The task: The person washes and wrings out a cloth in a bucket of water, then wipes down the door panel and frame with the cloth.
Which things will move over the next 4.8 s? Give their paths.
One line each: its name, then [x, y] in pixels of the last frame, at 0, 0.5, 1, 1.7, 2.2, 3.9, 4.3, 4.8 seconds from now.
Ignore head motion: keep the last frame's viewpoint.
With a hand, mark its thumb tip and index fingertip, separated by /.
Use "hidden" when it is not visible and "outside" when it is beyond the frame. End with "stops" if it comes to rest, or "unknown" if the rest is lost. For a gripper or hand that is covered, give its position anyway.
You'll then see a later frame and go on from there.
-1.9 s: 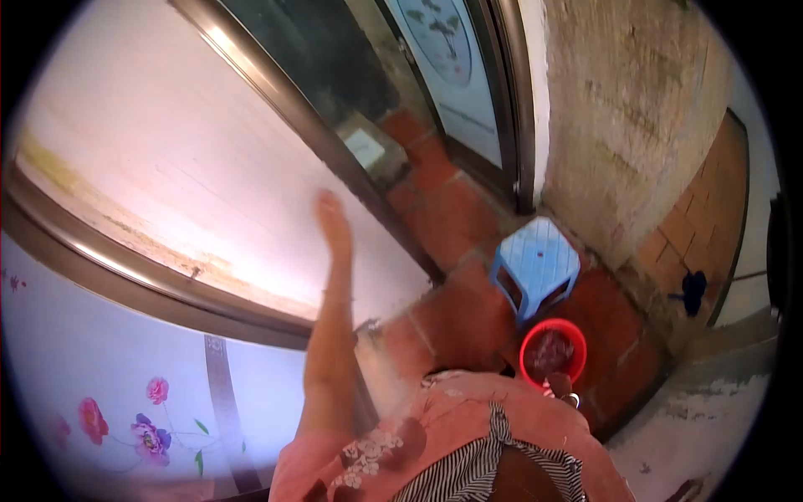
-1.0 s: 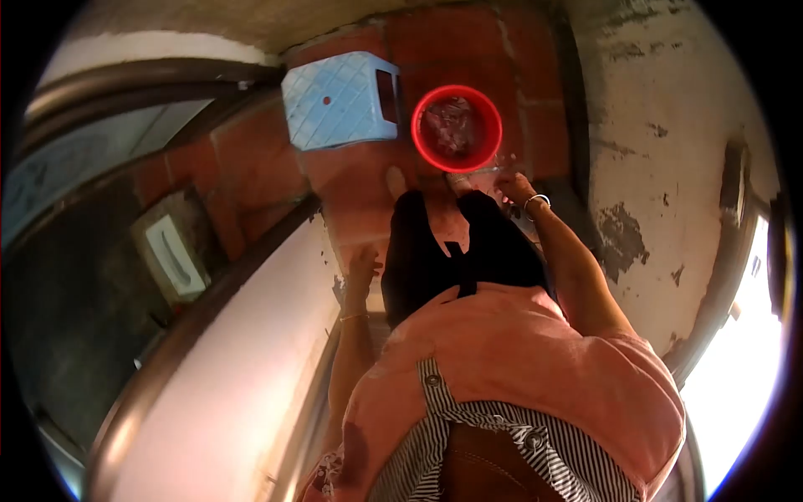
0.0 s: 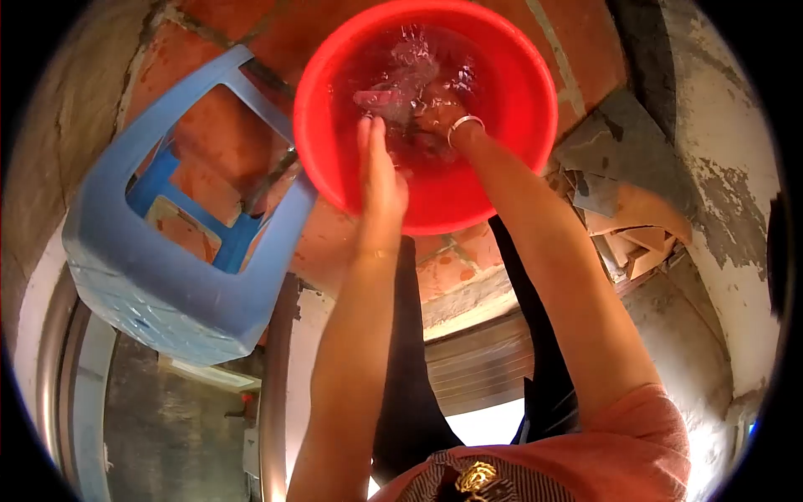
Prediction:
grey and pink cloth: [404, 88] [430, 135] [400, 104] [420, 134] [394, 109] [406, 161] [409, 126] [412, 116]
left hand: [374, 120]/[374, 120] [386, 127]/[401, 119] [373, 133]/[377, 125] [373, 139]/[391, 131] [377, 147]/[367, 142] [421, 136]/[423, 90] [389, 148]/[388, 134] [379, 96]/[401, 94]
right hand: [408, 121]/[402, 107] [392, 171]/[393, 163] [412, 89]/[409, 74] [368, 165]/[378, 164] [425, 102]/[423, 71] [389, 248]/[397, 231] [402, 73]/[409, 70] [408, 114]/[415, 110]

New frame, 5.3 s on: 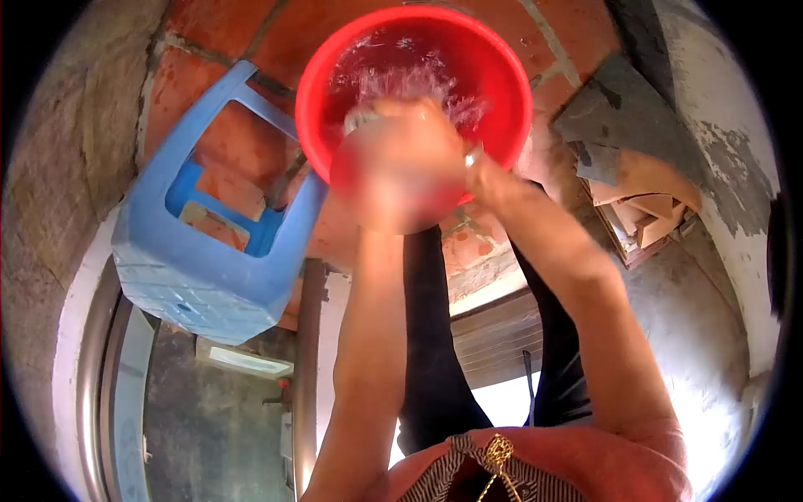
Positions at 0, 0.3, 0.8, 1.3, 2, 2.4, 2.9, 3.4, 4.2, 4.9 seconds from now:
grey and pink cloth: [383, 115] [387, 105] [395, 156] [457, 304] [479, 227] [436, 269] [402, 165] [497, 484] [482, 381] outside
left hand: [363, 131]/[385, 120] [364, 161]/[368, 145] [372, 147]/[420, 130] [362, 177]/[418, 164] [413, 245]/[446, 172] [379, 300]/[426, 230] [458, 162]/[423, 147] outside/[535, 462] [586, 382]/[510, 347] outside/[615, 476]
right hand: [379, 142]/[381, 132] [394, 69]/[399, 58] [428, 208]/[423, 186] [512, 411]/[508, 417] [458, 116]/[409, 120] [378, 140]/[367, 141] [353, 144]/[353, 125] [606, 488]/[464, 386] [390, 402]/[371, 372] outside/[648, 489]

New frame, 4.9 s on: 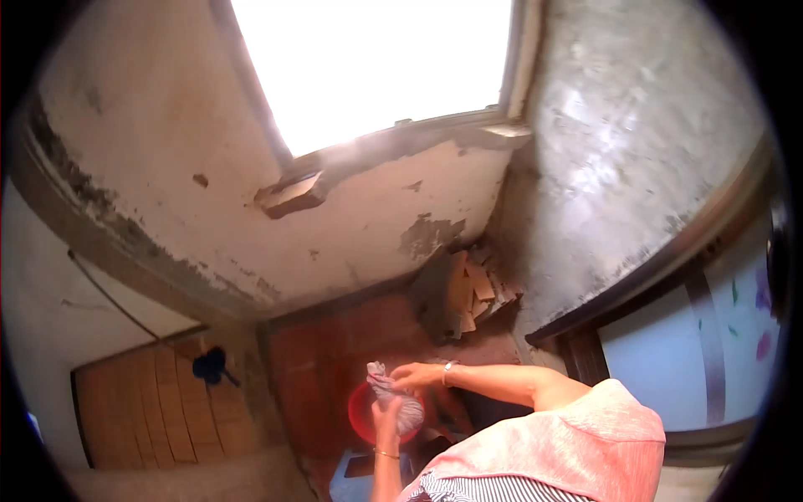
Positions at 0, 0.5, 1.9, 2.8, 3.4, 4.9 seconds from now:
grey and pink cloth: [395, 399] [481, 387] [586, 386] [646, 400] [679, 431] hidden
left hand: [397, 400]/[388, 396] [476, 384]/[481, 374] [585, 374]/[592, 373] [657, 390]/[650, 389] [662, 266]/[650, 257] unknown
right hand: [393, 390]/[390, 383] [487, 381]/[484, 370] [600, 398]/[606, 388] [635, 412]/[651, 402] [676, 445]/[688, 438] unknown

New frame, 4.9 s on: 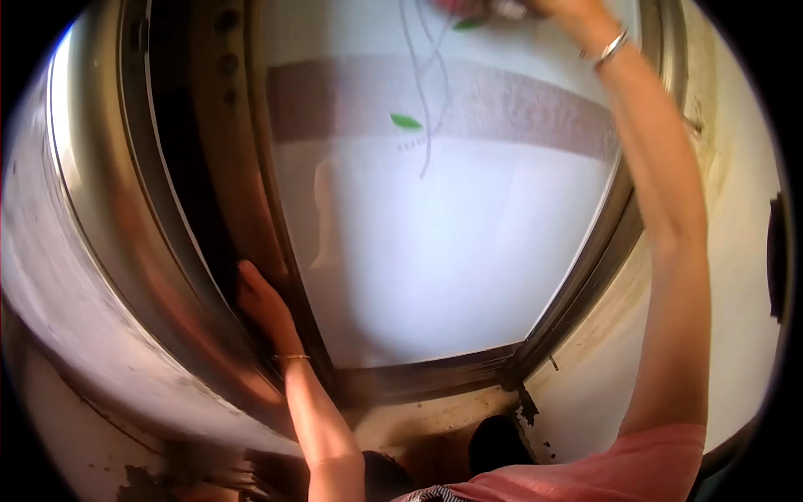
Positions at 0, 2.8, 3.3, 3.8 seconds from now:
grey and pink cloth: hidden [469, 177] [459, 197] [431, 222]

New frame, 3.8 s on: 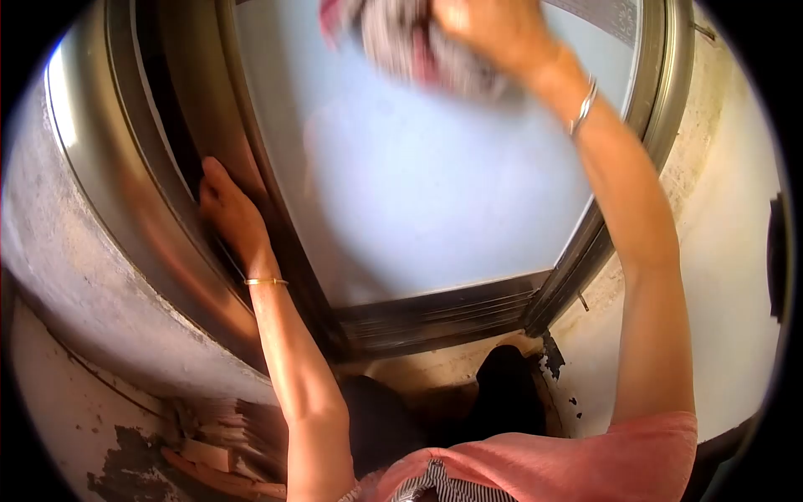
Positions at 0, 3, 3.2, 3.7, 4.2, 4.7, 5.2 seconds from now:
grey and pink cloth: [414, 44] hidden [565, 244] [501, 311] [486, 309] [460, 321] [348, 340]

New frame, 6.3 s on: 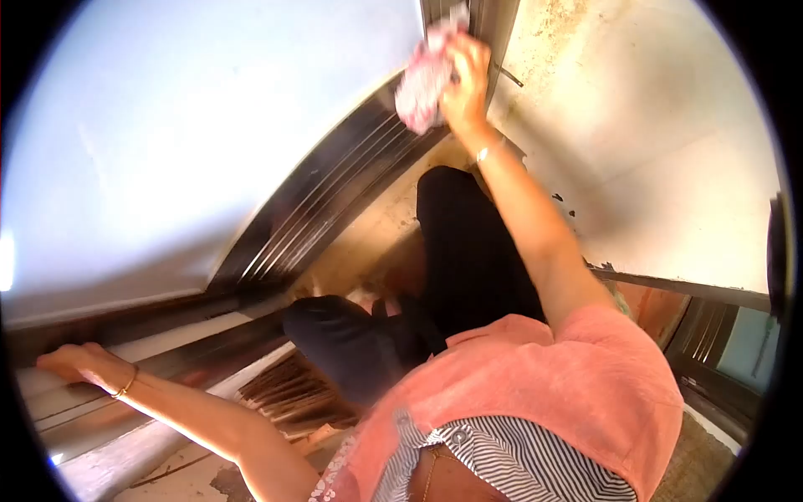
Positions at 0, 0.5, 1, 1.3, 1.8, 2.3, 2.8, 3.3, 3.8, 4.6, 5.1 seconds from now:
grey and pink cloth: [427, 78] [414, 16] [434, 78] outside outside [467, 23] [457, 80] [447, 93] [423, 186] [450, 96] [455, 118]
right hand: [438, 66]/[438, 44] outside [436, 55]/[449, 28] unknown

